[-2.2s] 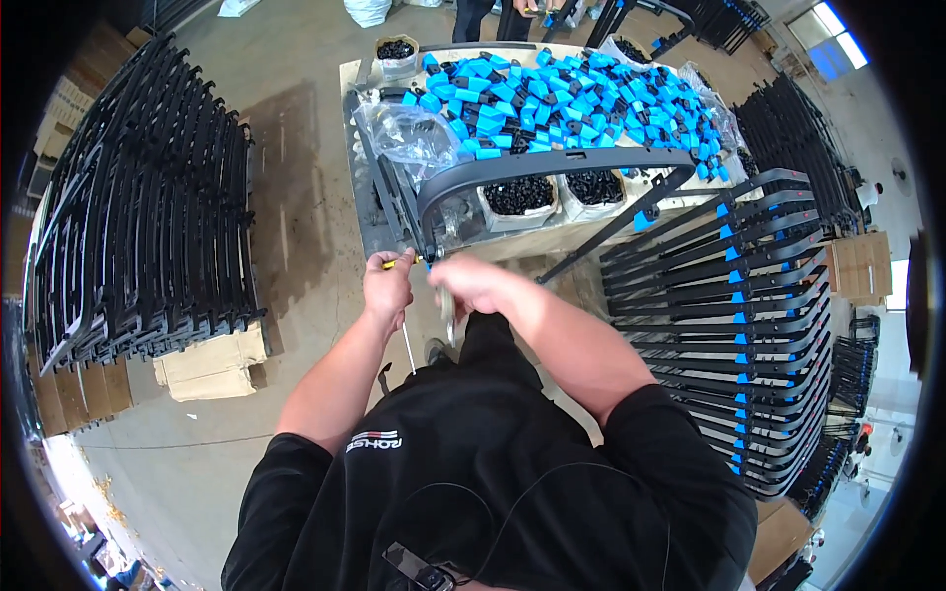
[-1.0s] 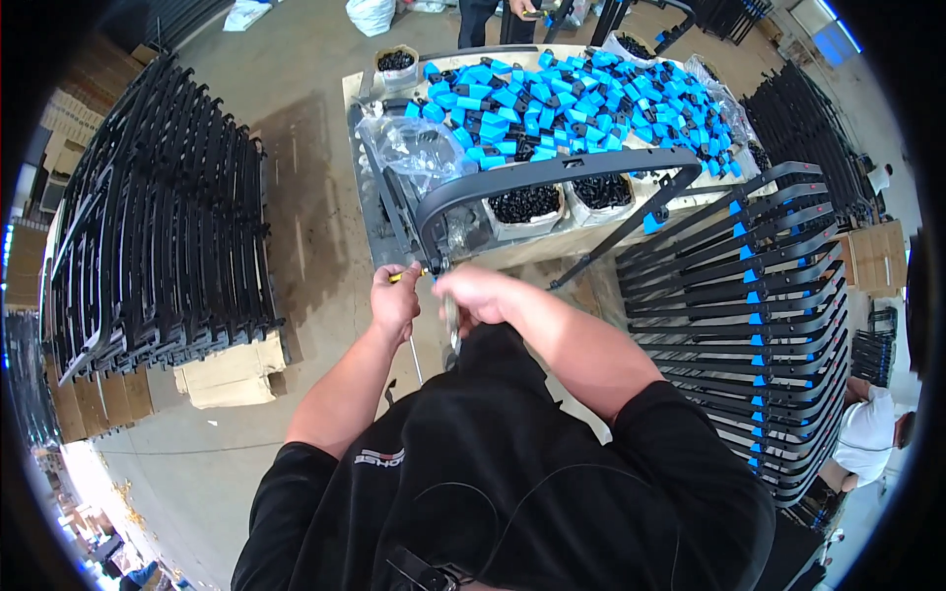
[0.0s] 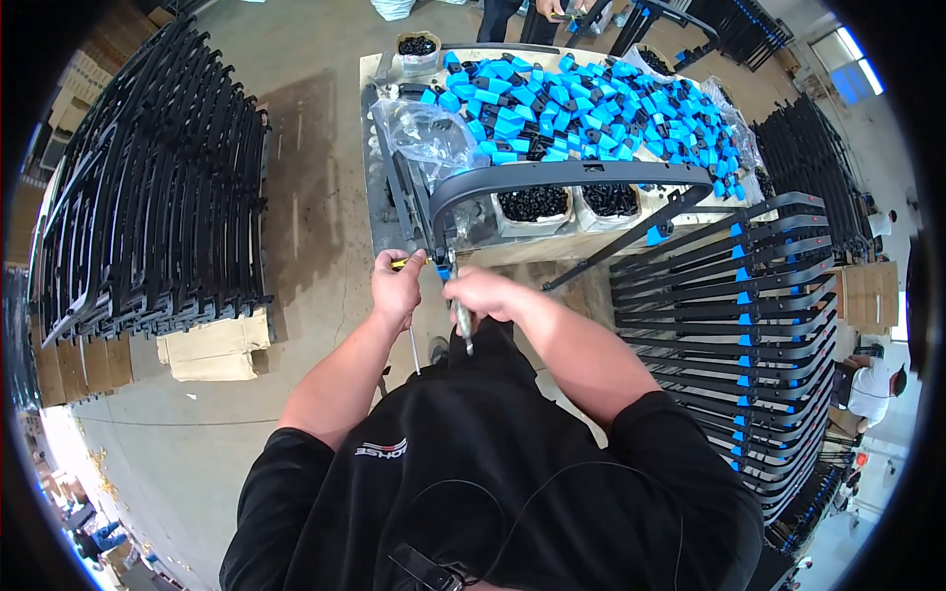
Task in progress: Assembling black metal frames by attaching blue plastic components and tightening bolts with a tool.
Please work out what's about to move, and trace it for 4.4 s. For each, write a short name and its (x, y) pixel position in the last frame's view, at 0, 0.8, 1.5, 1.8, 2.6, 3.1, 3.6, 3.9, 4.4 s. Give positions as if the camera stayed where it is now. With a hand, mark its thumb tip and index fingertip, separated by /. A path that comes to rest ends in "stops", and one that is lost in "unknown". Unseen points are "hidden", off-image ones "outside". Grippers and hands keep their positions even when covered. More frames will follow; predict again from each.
yellow and black T-handle hex key: (406, 297) (412, 294) (409, 296) (406, 292) (405, 277) (382, 287) (588, 274) (646, 269) (677, 246)
silver ratchet wrench: (461, 313) (464, 277) (458, 292) (457, 290) (456, 288) (537, 299) (575, 266) (613, 247) (633, 268)
left hand: (426, 248)/(414, 255) (423, 252)/(411, 255) (423, 255)/(404, 253) (434, 296)/(422, 297) (429, 284)/(422, 288) (406, 266)/(395, 268) (566, 284)/(559, 281) (625, 257)/(625, 252) (652, 250)/(629, 228)
right hand: (453, 291)/(456, 295) (453, 297)/(462, 297) (448, 315)/(460, 296) (452, 316)/(468, 297) (443, 312)/(468, 291) (523, 308)/(523, 304) (584, 265)/(565, 269) (647, 264)/(636, 258) (676, 226)/(667, 229)

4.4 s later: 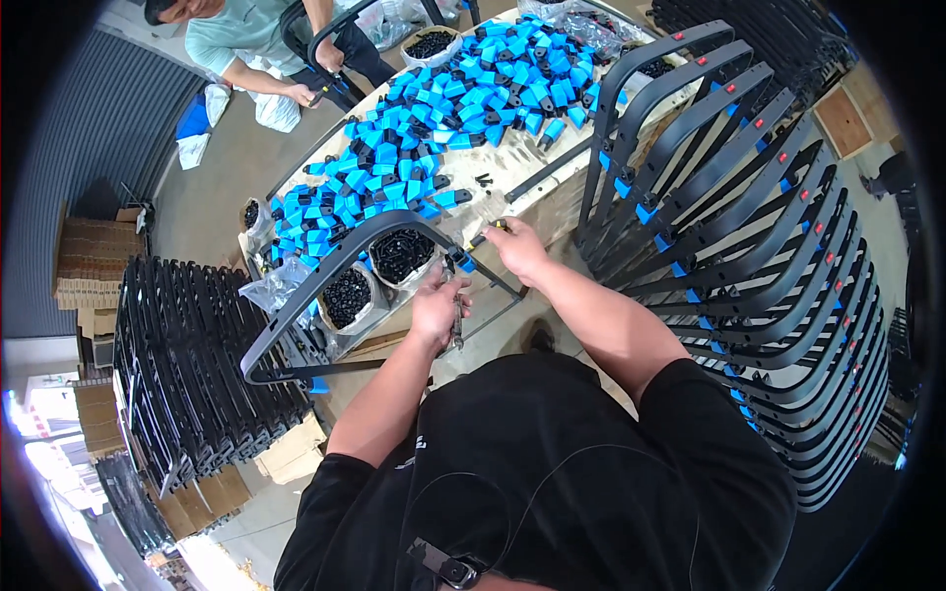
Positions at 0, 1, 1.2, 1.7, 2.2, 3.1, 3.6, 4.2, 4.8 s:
yellow and black T-handle hex key: (507, 244) (502, 268) (498, 244) (507, 256) (511, 257) (509, 254) (503, 252) (502, 247) (488, 247)
silver ratchet wrench: (454, 307) (473, 301) (449, 286) (470, 303) (481, 307) (480, 305) (475, 299) (475, 294) (397, 316)
left hand: (458, 281)/(441, 265) (480, 280)/(482, 286) (453, 265)/(461, 271) (473, 287)/(472, 289) (478, 284)/(477, 289) (476, 281)/(469, 285) (479, 291)/(471, 296) (485, 287)/(471, 290) (412, 309)/(407, 309)
right hand: (485, 229)/(489, 231) (479, 227)/(482, 244) (484, 224)/(484, 240) (470, 240)/(490, 239) (472, 242)/(494, 241) (472, 243)/(495, 241) (473, 244)/(494, 240) (487, 270)/(501, 265) (474, 254)/(478, 230)

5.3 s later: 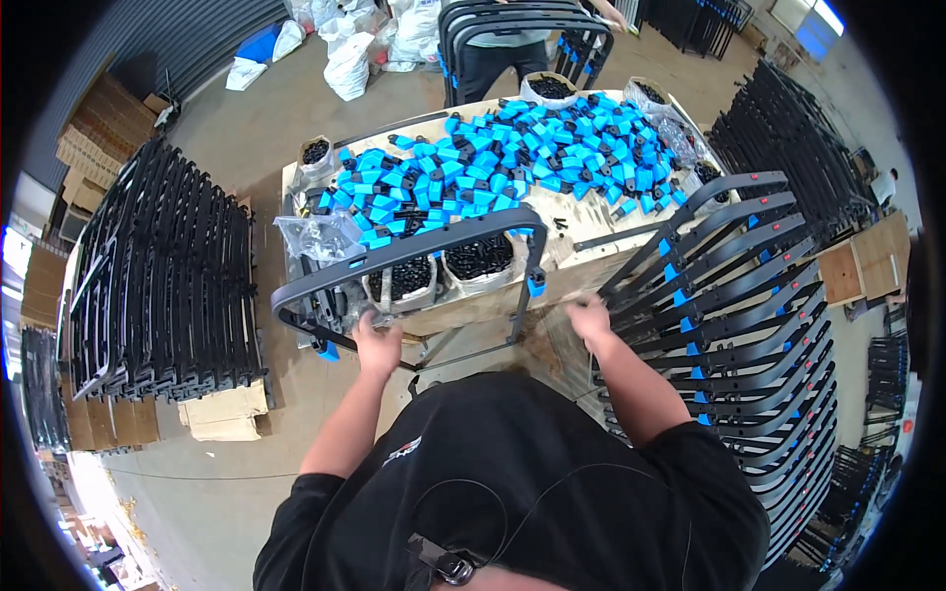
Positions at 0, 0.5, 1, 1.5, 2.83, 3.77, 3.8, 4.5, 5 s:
yellow and black T-handle hex key: (585, 325) (407, 283) (406, 286) (406, 286) (406, 286) (406, 286) (406, 286) (413, 306) (466, 306)
silver ratchet wrench: (384, 295) (381, 301) (381, 301) (381, 301) (381, 301) (381, 301) (381, 301) (425, 327) (489, 320)
left hand: (395, 330)/(370, 315) (367, 390)/(364, 384) (337, 340)/(328, 343) (337, 349)/(330, 348) (342, 356)/(337, 361) (343, 340)/(331, 330) (344, 340)/(332, 330) (352, 360)/(342, 361) (456, 321)/(456, 296)
right hand: (561, 309)/(569, 306) (420, 299)/(426, 290) (527, 284)/(550, 281) (533, 298)/(550, 302) (540, 271)/(543, 289) (478, 323)/(507, 306) (453, 324)/(484, 300) (433, 341)/(448, 334) (490, 346)/(501, 329)

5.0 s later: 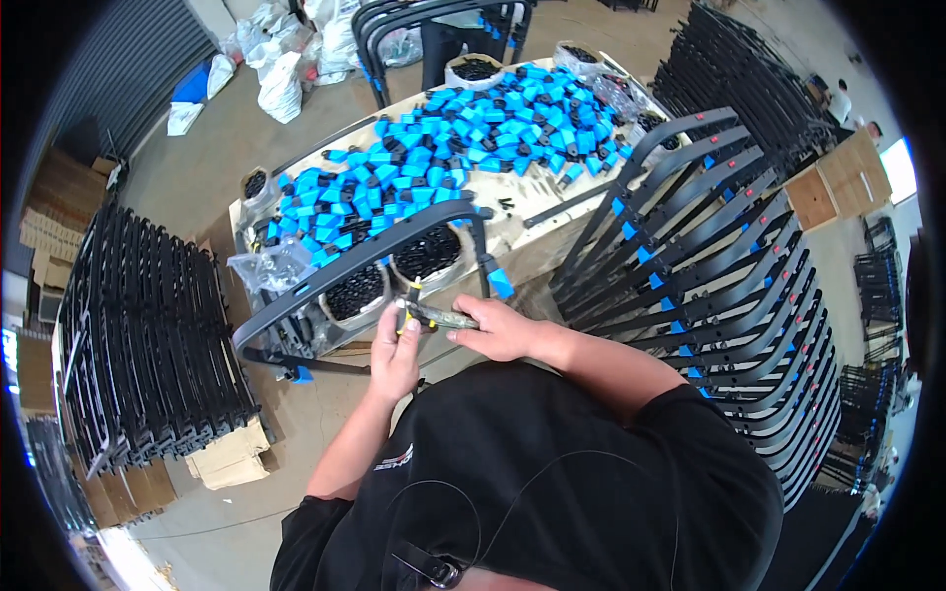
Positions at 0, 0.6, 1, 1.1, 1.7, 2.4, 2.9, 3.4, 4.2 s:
yellow and black T-handle hex key: (418, 307) (491, 280) (481, 283) (484, 280) (549, 264) (527, 245) (517, 251) stops
silver ratchet wrench: (443, 318) (507, 297) (501, 299) (501, 299) (467, 309) (473, 310) (490, 296) stops
left hand: (413, 323)/(409, 298) (492, 300)/(492, 288) (488, 308)/(488, 293) (483, 305)/(485, 294) (453, 313)/(465, 322) (483, 304)/(454, 283) (493, 286)/(484, 271) (500, 295)/(489, 281) (497, 312)/(459, 279)
right hand: (451, 342)/(460, 324) (507, 325)/(510, 302) (503, 322)/(502, 298) (504, 322)/(504, 296) (530, 267)/(535, 261) (516, 236)/(515, 245) (505, 243)/(503, 255) (502, 249)/(508, 250) (505, 245)/(512, 252)

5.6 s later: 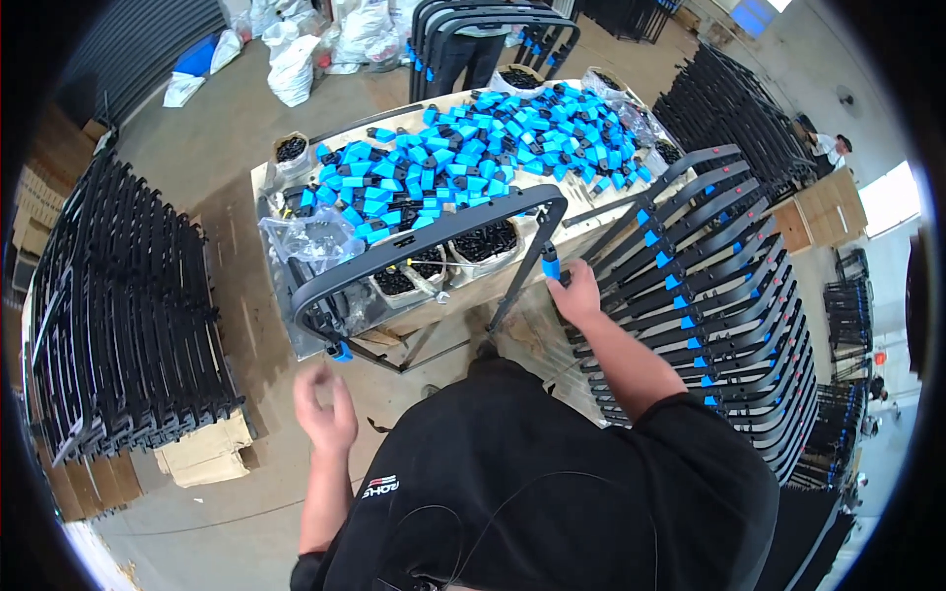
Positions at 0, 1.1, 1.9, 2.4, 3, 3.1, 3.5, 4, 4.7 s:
black U-shaped metal frame with blue fittings: (432, 235) (456, 242) (450, 237) (446, 232) (418, 248) (418, 248) (418, 248) (418, 248) (431, 239)
small red and black switch: hidden hidden hidden hidden hidden hidden hidden (308, 231) (379, 243)
left hand: (340, 380)/(329, 371) (369, 259)/(350, 259) (365, 256)/(350, 267) (362, 263)/(346, 271) (316, 253)/(312, 245) (323, 254)/(318, 240) (338, 242)/(330, 207) (321, 234)/(314, 232) (395, 257)/(388, 247)
right hand: (548, 281)/(564, 266) (537, 269)/(553, 269) (528, 270)/(531, 252) (448, 110)/(454, 101) (399, 199)/(399, 198) (402, 200)/(402, 199) (403, 205)/(405, 205) (399, 210)/(404, 208) (398, 203)/(408, 199)

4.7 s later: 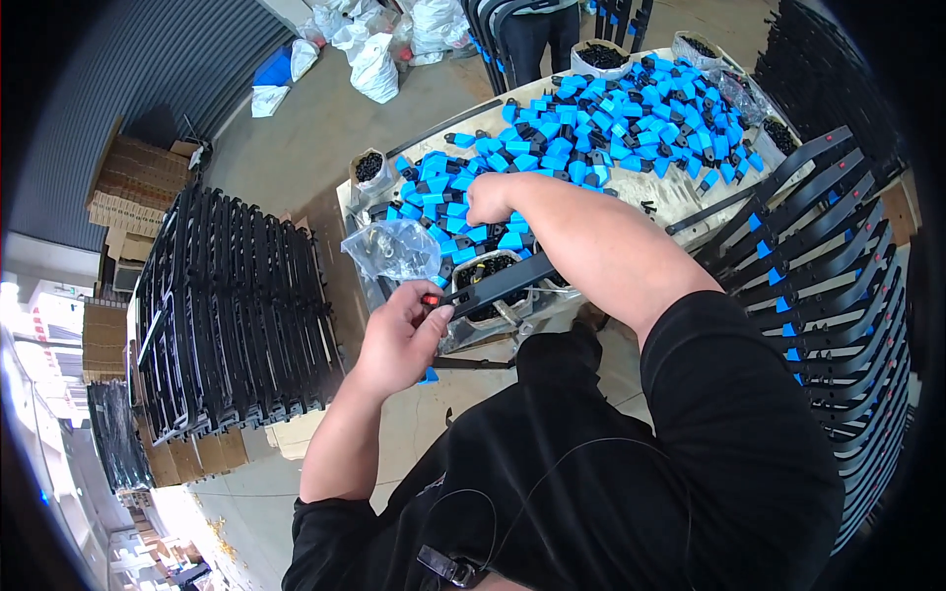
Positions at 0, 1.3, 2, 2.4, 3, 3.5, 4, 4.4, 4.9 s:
black U-shaped metal frame with blue fittings: (488, 290) (499, 285) (503, 285) (513, 395) (635, 477) (690, 590) outside outside hidden
small red and black switch: (430, 300) (454, 297) (468, 360) (477, 398) (608, 481) outside outside outside hidden
left hand: (447, 315)/(441, 302) (455, 314)/(448, 288) (470, 326)/(459, 291) (477, 413)/(478, 392) (489, 438)/(486, 425) (658, 564)/(635, 573) outside outside outside
right hand: (471, 226)/(484, 219) (462, 225)/(475, 217) (480, 210)/(492, 201) (479, 323)/(485, 312) (730, 501)/(728, 483) outside outside unknown

